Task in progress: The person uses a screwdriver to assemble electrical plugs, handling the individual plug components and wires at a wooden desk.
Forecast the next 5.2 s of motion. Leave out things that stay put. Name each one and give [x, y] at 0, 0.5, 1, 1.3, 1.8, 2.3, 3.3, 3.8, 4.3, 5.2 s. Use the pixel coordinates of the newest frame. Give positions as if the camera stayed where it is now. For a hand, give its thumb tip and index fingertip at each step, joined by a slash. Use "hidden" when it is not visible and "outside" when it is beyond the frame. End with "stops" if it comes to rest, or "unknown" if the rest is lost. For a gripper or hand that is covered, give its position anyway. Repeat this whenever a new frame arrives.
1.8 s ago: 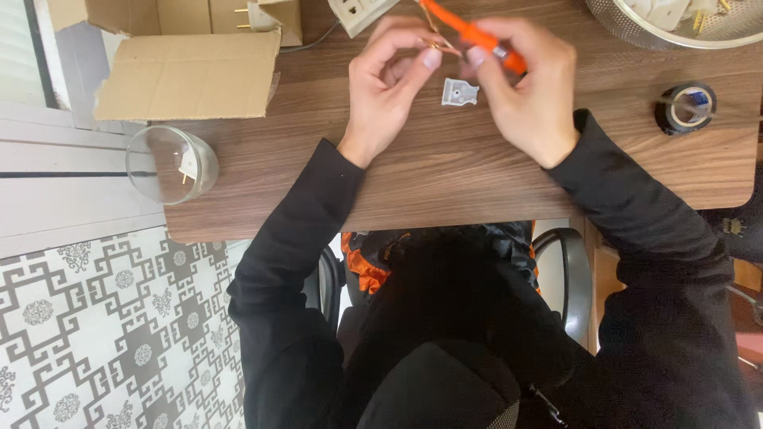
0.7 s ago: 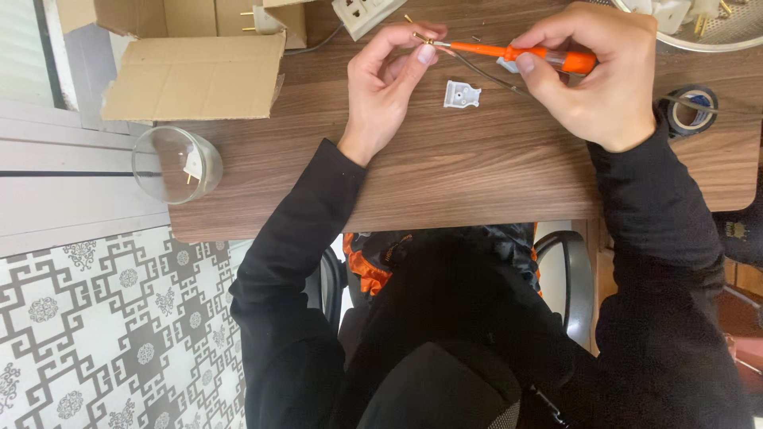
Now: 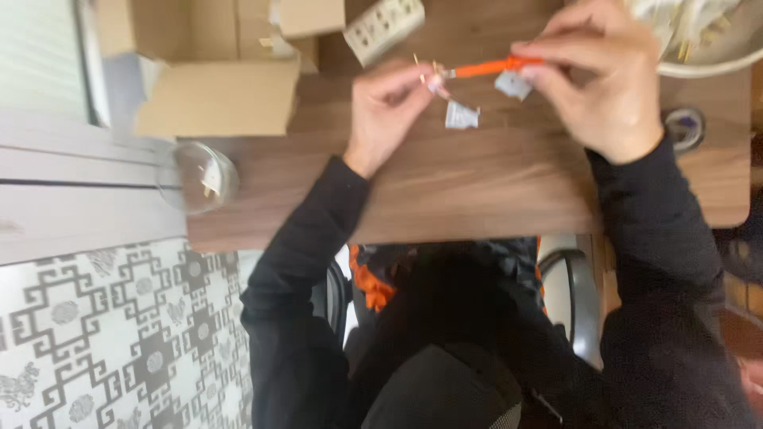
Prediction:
orange screwdriver: [505, 64] [494, 77] [495, 90] [499, 85] [502, 82] [483, 91] [505, 88] [543, 31] [524, 39] [536, 65]
left hand: [439, 79]/[445, 89] [431, 78]/[429, 63] [433, 84]/[430, 68] [434, 85]/[430, 68] [436, 84]/[436, 69] [435, 84]/[436, 71] [440, 88]/[438, 74] [443, 82]/[444, 69] [443, 81]/[444, 63] [455, 91]/[454, 87]
right hand: [513, 57]/[520, 44] [505, 83]/[502, 75] [499, 91]/[496, 89] [503, 85]/[501, 81] [506, 87]/[500, 82] [500, 101]/[492, 96] [508, 90]/[500, 86] [553, 47]/[554, 25] [531, 68]/[541, 54] [467, 95]/[469, 100]

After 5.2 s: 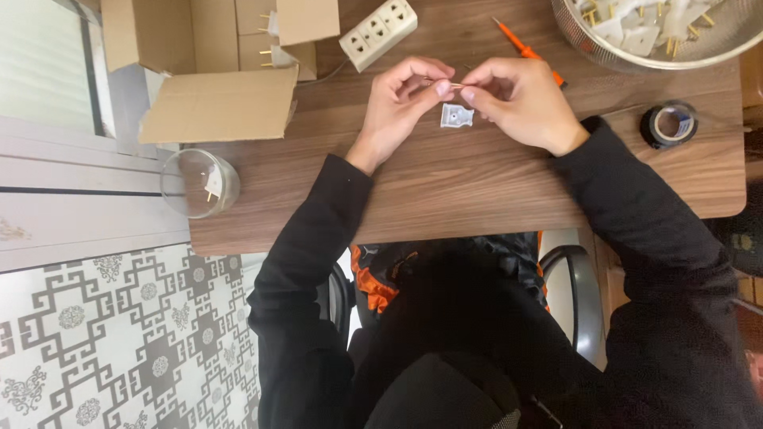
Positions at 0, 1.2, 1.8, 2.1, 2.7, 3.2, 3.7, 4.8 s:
cable with brass pins: [458, 86] [453, 115] [453, 111] [457, 114] [452, 118] stops
left hand: [449, 87]/[448, 83] [437, 101]/[441, 101] [430, 102]/[434, 106] [433, 105]/[435, 108] [436, 103]/[435, 106] [436, 105]/[432, 110] [436, 114]/[419, 118] [431, 120]/[442, 119]
right hand: [461, 91]/[463, 96] [457, 106]/[463, 113] [453, 112]/[456, 103] [454, 126]/[456, 108] [454, 128]/[450, 110] stops

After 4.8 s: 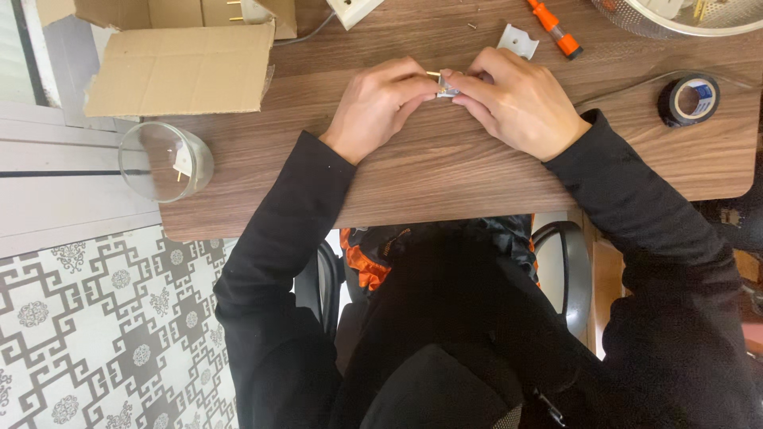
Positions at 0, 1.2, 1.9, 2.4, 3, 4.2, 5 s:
cable with brass pins: [451, 88] [455, 86] [482, 90] [571, 105] [576, 102] [599, 94] [595, 87]
white plug cover shell: [517, 42] [517, 42] [507, 43] [449, 79] [445, 80] [448, 81] [439, 85]
left hand: [429, 91]/[443, 90] [431, 89]/[432, 95] [422, 97]/[432, 94] [431, 89]/[423, 102] [438, 94]/[430, 96] [431, 77]/[424, 77] [430, 77]/[426, 81]
right hand: [458, 96]/[447, 77] [456, 93]/[455, 79] [507, 52]/[508, 33] [453, 91]/[455, 79] [449, 92]/[451, 85] [453, 92]/[444, 65] [449, 96]/[438, 77]

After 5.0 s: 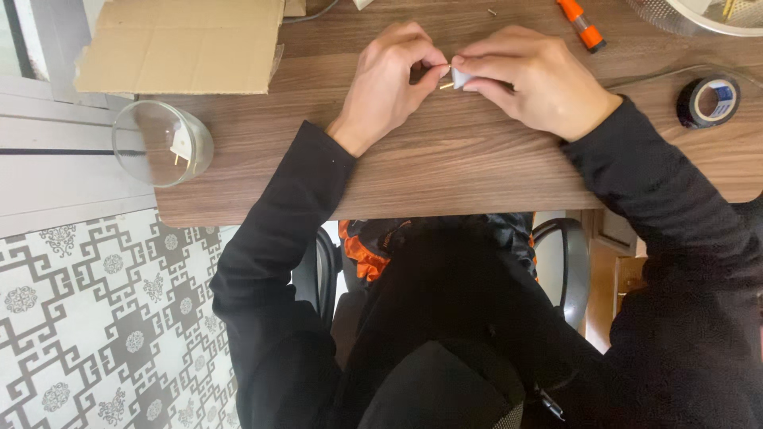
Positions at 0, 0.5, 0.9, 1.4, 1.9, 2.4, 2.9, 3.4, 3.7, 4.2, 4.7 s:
cable with brass pins: [620, 85] [617, 87] [597, 92] [625, 82] [625, 62] [638, 68] [536, 66] [536, 71] [541, 67] [535, 65] [526, 70]
white plug base shell: [459, 81] [465, 78] [467, 69] [488, 47] [487, 56] [491, 74] [496, 55] [498, 65] [502, 62] [487, 60] [492, 68]
white plug cover shell: [461, 75] [469, 73] [471, 64] [495, 44] [485, 48] [491, 66] [499, 46] [504, 56] [505, 54] [490, 53] [492, 63]
left hand: [446, 66]/[441, 70] [457, 91]/[449, 59] [468, 80]/[453, 60] [504, 80]/[489, 27] [477, 61]/[485, 15] [490, 79]/[502, 50] [475, 56]/[483, 39] [476, 65]/[487, 54] [492, 77]/[497, 34] [478, 62]/[485, 42] [485, 70]/[496, 46]
right hand: [465, 86]/[455, 66] [462, 86]/[458, 66] [464, 77]/[468, 58] [485, 52]/[505, 31] [483, 75]/[493, 26] [495, 76]/[495, 53] [489, 50]/[489, 31] [495, 52]/[495, 47] [486, 59]/[500, 46] [488, 77]/[503, 51] [493, 67]/[495, 44]

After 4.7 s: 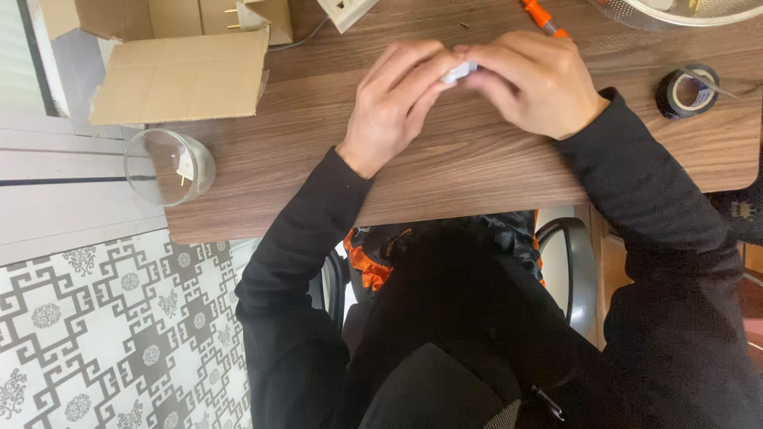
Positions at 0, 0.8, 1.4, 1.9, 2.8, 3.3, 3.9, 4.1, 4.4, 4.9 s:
cable with brass pins: [491, 74] [494, 79] [498, 70] [496, 73] [500, 74] [493, 72] [497, 84] [493, 74] [501, 73] [465, 52]
white plug base shell: [459, 75] [447, 74] [449, 46] [450, 54] [447, 56] [457, 73] [464, 87] [460, 77] [455, 65] [418, 39]
white plug cover shell: [458, 70] [446, 68] [458, 45] [460, 52] [454, 52] [458, 67] [463, 82] [460, 71] [456, 59] [420, 34]
left hand: [451, 77]/[457, 54] [461, 83]/[455, 53] [451, 78]/[441, 32] [456, 76]/[451, 37] [454, 78]/[442, 34] [463, 81]/[448, 32] [468, 96]/[464, 75] [462, 89]/[456, 62] [452, 80]/[455, 39] [415, 42]/[411, 5]
right hand: [462, 73]/[461, 53] [461, 77]/[457, 58] [451, 57]/[460, 30] [462, 65]/[458, 32] [459, 57]/[454, 31] [451, 64]/[458, 52] [463, 84]/[462, 66] [463, 82]/[464, 67] [461, 66]/[468, 62] outside/[488, 5]

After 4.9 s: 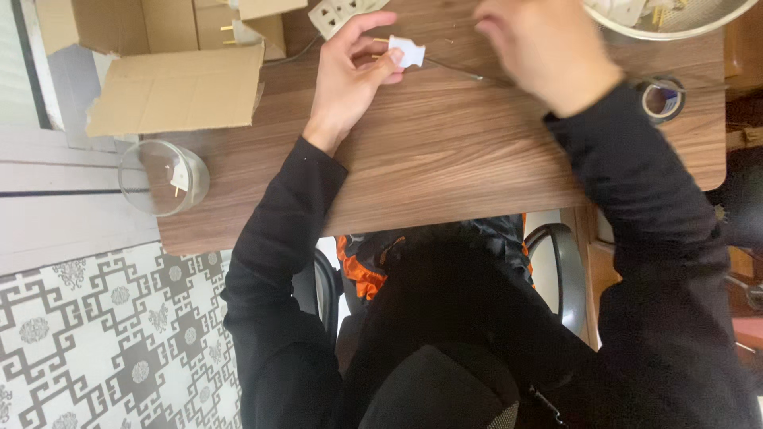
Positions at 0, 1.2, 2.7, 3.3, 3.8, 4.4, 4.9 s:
cable with brass pins: [451, 67] [445, 59] [538, 69] [539, 68] [556, 64] [566, 67] [586, 83]
left hand: [403, 57]/[399, 24] [396, 57]/[394, 26] [399, 54]/[398, 33] [394, 49]/[393, 30] [397, 54]/[397, 38] [407, 62]/[403, 30] [416, 67]/[414, 53]
right hand: [473, 20]/[471, 24] [476, 28]/[467, 29] [411, 44]/[412, 45] [407, 52]/[408, 50] [416, 57]/[413, 50] [424, 53]/[425, 48] [423, 65]/[427, 52]

